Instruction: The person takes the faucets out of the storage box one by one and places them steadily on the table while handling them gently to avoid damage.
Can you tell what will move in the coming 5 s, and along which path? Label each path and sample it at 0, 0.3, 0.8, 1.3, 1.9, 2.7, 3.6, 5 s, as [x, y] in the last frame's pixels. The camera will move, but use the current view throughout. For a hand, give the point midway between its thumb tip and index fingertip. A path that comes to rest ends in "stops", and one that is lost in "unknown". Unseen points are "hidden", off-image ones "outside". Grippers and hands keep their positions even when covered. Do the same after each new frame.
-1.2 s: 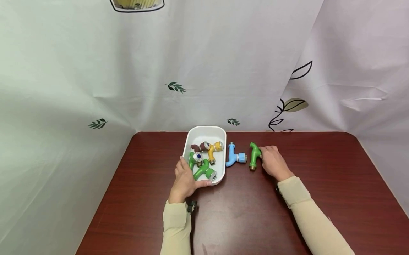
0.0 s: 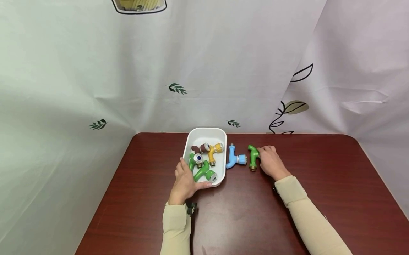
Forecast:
right hand: [259, 152] [259, 152] [258, 152] [255, 151] [247, 150] [231, 157] [212, 164] [204, 174]

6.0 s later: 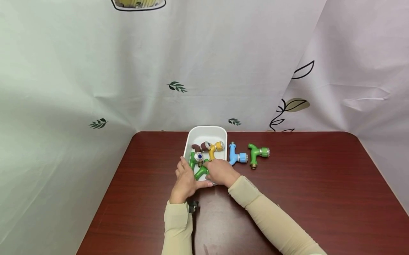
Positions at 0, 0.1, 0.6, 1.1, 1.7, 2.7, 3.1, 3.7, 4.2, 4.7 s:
green faucet: [204, 170] [204, 170] [205, 170] [205, 168] [206, 165] [209, 159] [211, 158] [217, 156] [223, 154] [230, 153]
right hand: [202, 174] [202, 173] [203, 172] [202, 169] [204, 167] [208, 161] [211, 159] [220, 157] [226, 155] [234, 154]

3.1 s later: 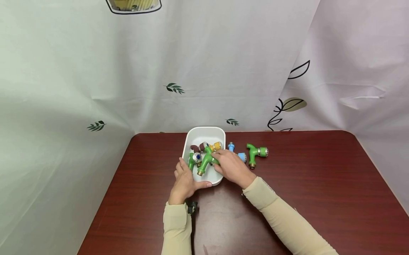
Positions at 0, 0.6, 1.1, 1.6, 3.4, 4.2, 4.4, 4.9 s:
green faucet: [209, 159] [216, 157] [221, 154] [228, 154] [257, 154] [271, 154] [273, 155] [276, 156]
right hand: [209, 160] [218, 158] [224, 156] [232, 155] [262, 155] [276, 156] [278, 157] [282, 157]

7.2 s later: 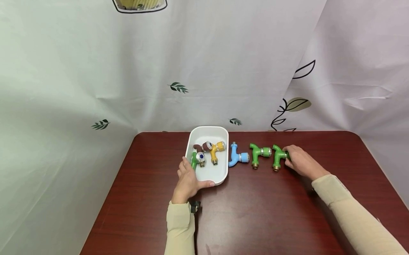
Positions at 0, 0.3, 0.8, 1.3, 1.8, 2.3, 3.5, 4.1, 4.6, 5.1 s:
right hand: [285, 156] [285, 156] [284, 151] [266, 145] [235, 149] [212, 152] [197, 159] [197, 161] stops

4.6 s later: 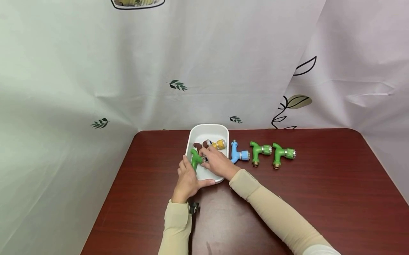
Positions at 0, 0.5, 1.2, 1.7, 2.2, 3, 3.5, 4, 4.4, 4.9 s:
green faucet: [197, 159] [197, 160] [198, 157] [202, 152] [207, 150] [214, 152] [221, 155] [225, 160] [231, 163] [236, 169]
right hand: [197, 162] [195, 162] [199, 158] [203, 154] [209, 152] [218, 154] [225, 158] [230, 162] [235, 165] [241, 170]

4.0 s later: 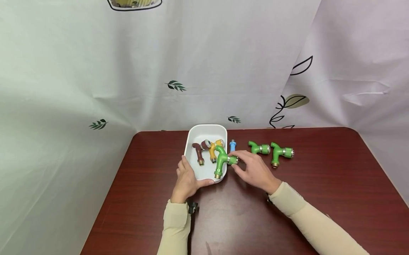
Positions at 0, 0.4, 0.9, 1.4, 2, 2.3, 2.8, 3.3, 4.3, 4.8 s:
green faucet: [224, 159] [229, 162] [235, 168] [237, 172] [236, 176] stops
right hand: [229, 162] [234, 165] [239, 170] [242, 174] [240, 177] [239, 178] [239, 179] [239, 179] [235, 167] [226, 158]

